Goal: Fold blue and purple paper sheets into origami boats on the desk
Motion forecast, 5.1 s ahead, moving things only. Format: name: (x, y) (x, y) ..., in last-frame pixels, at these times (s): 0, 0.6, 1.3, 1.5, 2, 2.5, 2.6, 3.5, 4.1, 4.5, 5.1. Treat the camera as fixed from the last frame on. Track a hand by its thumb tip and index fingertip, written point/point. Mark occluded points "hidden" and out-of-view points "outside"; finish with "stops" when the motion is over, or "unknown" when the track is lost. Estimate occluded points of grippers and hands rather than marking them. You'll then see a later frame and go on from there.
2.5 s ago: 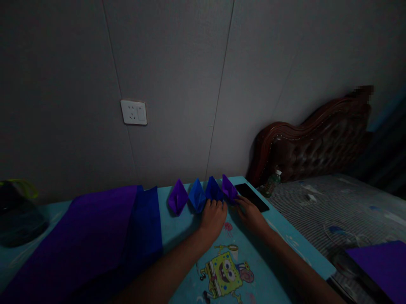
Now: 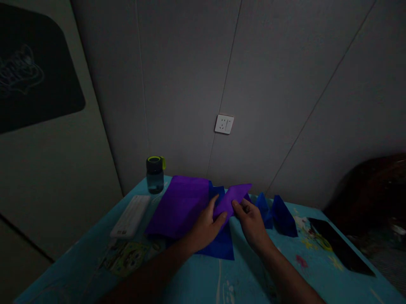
purple origami boat: (230, 200) (228, 204) (225, 206) (225, 208) (219, 212) (224, 222) (224, 222) (226, 223) (229, 223) (223, 220) (239, 218)
left hand: (225, 212)/(222, 200) (226, 213)/(226, 219) (218, 205)/(225, 208) (219, 206)/(220, 199) (222, 208)/(225, 207) (221, 210)/(226, 206) (221, 209)/(226, 207) (227, 213)/(228, 210) (228, 215)/(230, 207) (224, 210)/(225, 201) (226, 217)/(221, 203)
right hand: (233, 201)/(231, 208) (229, 205)/(230, 213) (232, 203)/(226, 210) (231, 205)/(226, 200) (227, 214)/(221, 202) (230, 216)/(222, 212) (230, 215)/(223, 213) (228, 218)/(222, 217) (228, 212)/(225, 219) (228, 214)/(227, 200) (263, 251)/(257, 248)

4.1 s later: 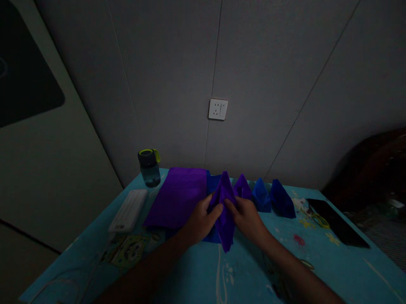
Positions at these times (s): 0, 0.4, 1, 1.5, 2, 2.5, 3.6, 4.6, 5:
purple origami boat: (225, 210) (218, 208) (235, 205) (308, 201) (305, 204) (307, 205) (305, 203) (310, 207) (310, 207)
left hand: (223, 203)/(226, 194) (220, 198)/(221, 189) (222, 205)/(218, 191) (215, 223)/(220, 222) (215, 230)/(221, 230) (216, 231)/(221, 233) (219, 235)/(224, 236) stops
right hand: (225, 200)/(222, 207) (224, 201)/(223, 188) (260, 235)/(254, 232) (313, 220)/(313, 217) (311, 224)/(309, 222) (313, 226)/(311, 219) (300, 221)/(300, 217) (293, 223)/(293, 212) (289, 223)/(289, 212)

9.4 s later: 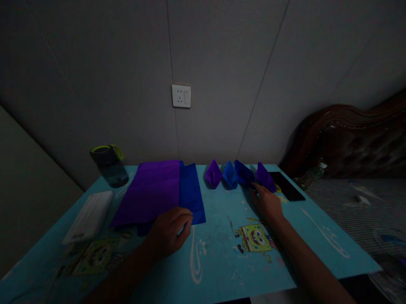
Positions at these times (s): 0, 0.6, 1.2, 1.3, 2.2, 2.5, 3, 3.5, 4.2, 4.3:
dark blue origami boat: (245, 175) (248, 175) (247, 174) (247, 174) (243, 174) (245, 174) (248, 175) (245, 187) stops
purple paper sheet: (152, 192) (152, 192) (152, 192) (152, 192) (152, 192) (152, 192) (152, 192) (147, 194) (151, 205) (152, 206)
left hand: (189, 221)/(194, 220) (189, 222)/(194, 221) (189, 222)/(194, 221) (189, 222)/(194, 222) (189, 223)/(194, 222) (189, 224)/(195, 223) (185, 219)/(191, 217) (176, 223)/(172, 205) unknown
right hand: (252, 190)/(253, 184) (253, 188)/(252, 185) (251, 189)/(251, 185) (251, 189)/(251, 185) (250, 192)/(249, 185) (252, 191)/(250, 186) (252, 191)/(253, 182) (240, 215)/(237, 203) (190, 210)/(193, 219) (191, 209)/(193, 220)

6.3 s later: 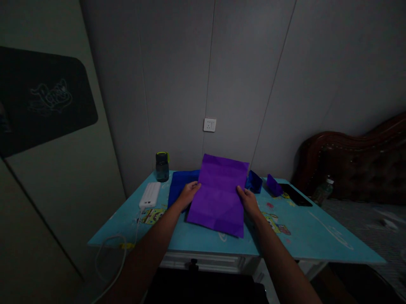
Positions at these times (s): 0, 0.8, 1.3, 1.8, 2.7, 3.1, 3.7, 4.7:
purple paper sheet: (219, 194) (217, 191) (216, 203) (219, 196) (216, 200) (219, 201) (238, 218) (234, 223)
left hand: (202, 184)/(203, 184) (202, 185)/(195, 171) (198, 185)/(202, 184) (203, 188)/(199, 175) (205, 189)/(206, 184) (204, 189)/(206, 186) (230, 213)/(232, 214) (230, 214)/(239, 212)
right hand: (237, 188)/(234, 188) (237, 188)/(240, 178) (236, 193)/(237, 195) (245, 184)/(239, 180) (229, 195)/(226, 189) (231, 193)/(231, 192) (243, 207)/(243, 205) (245, 233)/(235, 216)

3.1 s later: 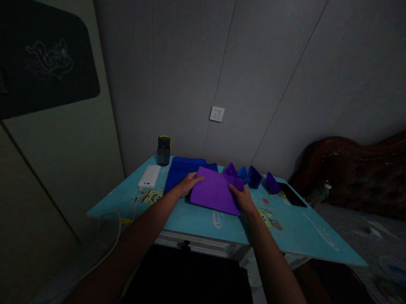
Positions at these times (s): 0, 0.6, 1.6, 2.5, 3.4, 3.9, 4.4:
purple paper sheet: (216, 191) (233, 209) (228, 213) (251, 228) (250, 218) (243, 209) (241, 208)
left hand: (204, 177)/(206, 175) (227, 203)/(228, 204) (226, 204)/(235, 203) (234, 223)/(236, 220) (234, 227)/(238, 227) (233, 227)/(244, 225) (238, 232)/(248, 227)
right hand: (229, 185)/(229, 184) (240, 200)/(240, 197) (238, 223)/(231, 206) (245, 213)/(240, 204) (262, 251)/(250, 234) (254, 212)/(256, 220) (249, 211)/(249, 214)

